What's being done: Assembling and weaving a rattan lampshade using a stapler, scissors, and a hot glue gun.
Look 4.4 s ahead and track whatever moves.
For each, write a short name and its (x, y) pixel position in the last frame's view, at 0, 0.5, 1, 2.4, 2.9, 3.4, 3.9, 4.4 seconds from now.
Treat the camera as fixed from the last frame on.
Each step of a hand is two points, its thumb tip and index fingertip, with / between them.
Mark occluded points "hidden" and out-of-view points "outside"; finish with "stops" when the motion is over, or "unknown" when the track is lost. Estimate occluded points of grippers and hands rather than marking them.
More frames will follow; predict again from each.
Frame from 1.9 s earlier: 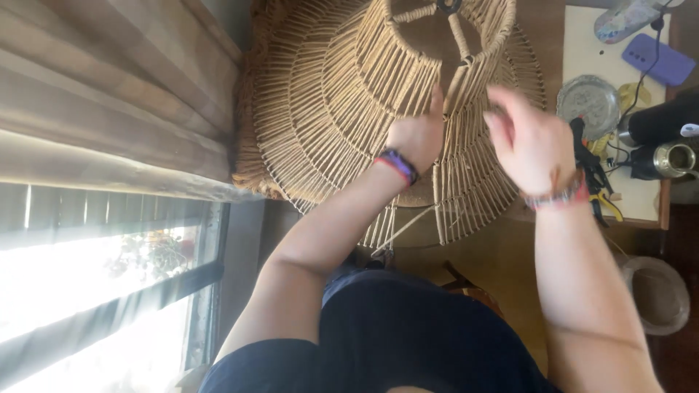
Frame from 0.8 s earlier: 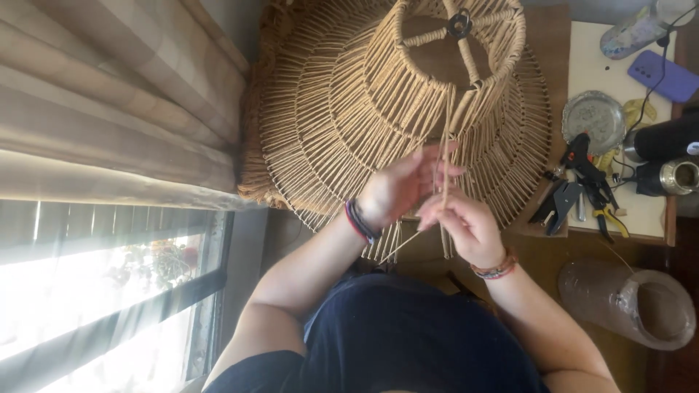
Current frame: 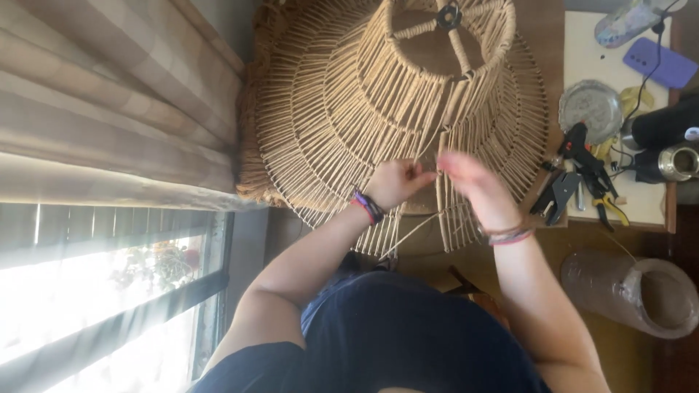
tan rattan weaving strand: (413, 231) (417, 231) (426, 213) (449, 206) (437, 211) (418, 234) (427, 229) (436, 220)
left hand: (437, 178)/(421, 183) (424, 181)/(425, 192) (434, 185)/(434, 200) (432, 198)/(419, 212) (435, 204)/(419, 202) (427, 186)/(428, 200) (424, 184)/(419, 212) (429, 192)/(413, 205)
right hand: (452, 185)/(443, 164) (446, 147)/(429, 160) (450, 224)/(448, 224) (450, 217)/(440, 217) (461, 194)/(446, 195) (447, 229)/(439, 227) (437, 246)/(435, 250) (454, 206)/(435, 193)

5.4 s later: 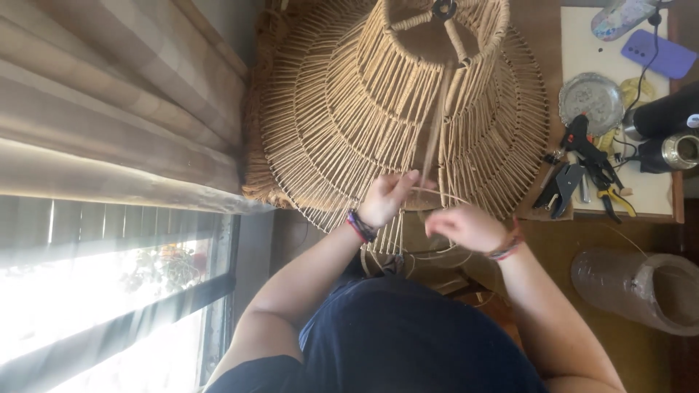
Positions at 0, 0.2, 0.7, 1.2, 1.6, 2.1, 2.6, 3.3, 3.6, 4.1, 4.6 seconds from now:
tan rattan weaving strand: (435, 193) (435, 185) (437, 190) (430, 194) (446, 214) (473, 186) (427, 136) (431, 131) (428, 125) (455, 215) (434, 243)
left hand: (423, 172)/(426, 190) (424, 182)/(413, 200) (428, 183)/(413, 188) (428, 184)/(429, 191) (414, 174)/(406, 179) (376, 184)/(388, 175) (408, 180)/(417, 149) (436, 167)/(434, 163) (400, 180)/(412, 154) (400, 168)/(412, 173) (417, 196)/(429, 215)
right hand: (443, 224)/(437, 227) (449, 187)/(431, 182) (465, 173)/(441, 162) (460, 220)/(455, 216) (491, 173)/(450, 173) (452, 191)/(449, 184) (425, 131)/(432, 122) (442, 114)/(438, 113) (438, 129)/(430, 128) (485, 205)/(469, 217) (439, 257)/(442, 262)

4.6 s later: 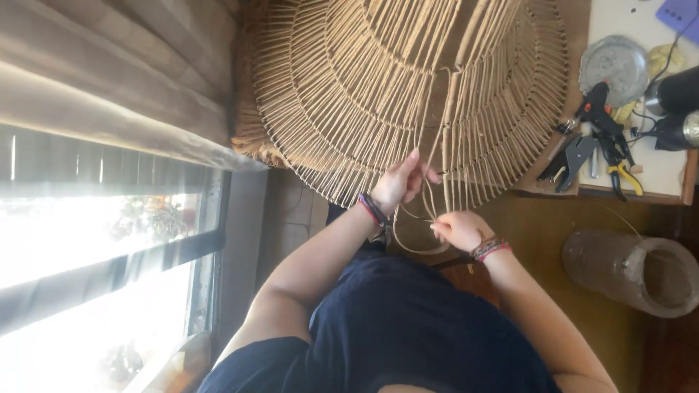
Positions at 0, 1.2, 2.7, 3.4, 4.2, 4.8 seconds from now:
tan rattan weaving strand: (430, 205) (438, 193) (442, 171) (432, 202) (429, 195) (427, 204)
left hand: (417, 153)/(428, 175) (420, 153)/(423, 183) (418, 172)/(406, 171) (417, 154)/(428, 182) (424, 165)/(424, 177) (421, 165)/(413, 184)
right hand: (435, 221)/(437, 226) (457, 187)/(455, 193) (478, 141)/(457, 141) (437, 196)/(436, 207) (454, 201)/(451, 207) (441, 209)/(438, 215)

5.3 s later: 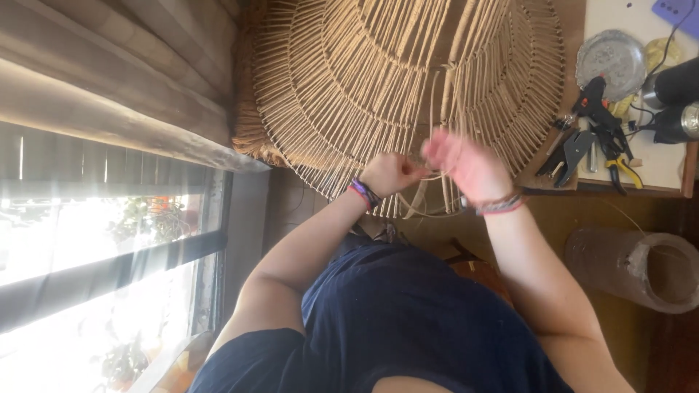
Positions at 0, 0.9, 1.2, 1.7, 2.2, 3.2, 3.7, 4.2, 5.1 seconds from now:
tan rattan weaving strand: (428, 177) (444, 183) (446, 214) (448, 156) (441, 145) (428, 126) (463, 197) (430, 205) (419, 217)
left hand: (425, 173)/(411, 183) (434, 171)/(415, 173) (390, 157)/(397, 147) (383, 181)/(395, 164) (401, 170)/(410, 147) (425, 175)/(424, 158) (409, 165)/(419, 175) (426, 193)/(415, 204) (416, 184)/(418, 208)
right hand: (449, 159)/(433, 158) (475, 127)/(446, 125) (459, 224)/(460, 228) (464, 159)/(450, 158) (442, 158)/(442, 145) (428, 105)/(436, 98) (507, 161)/(489, 171) (438, 201)/(427, 194) (429, 218)/(423, 221)

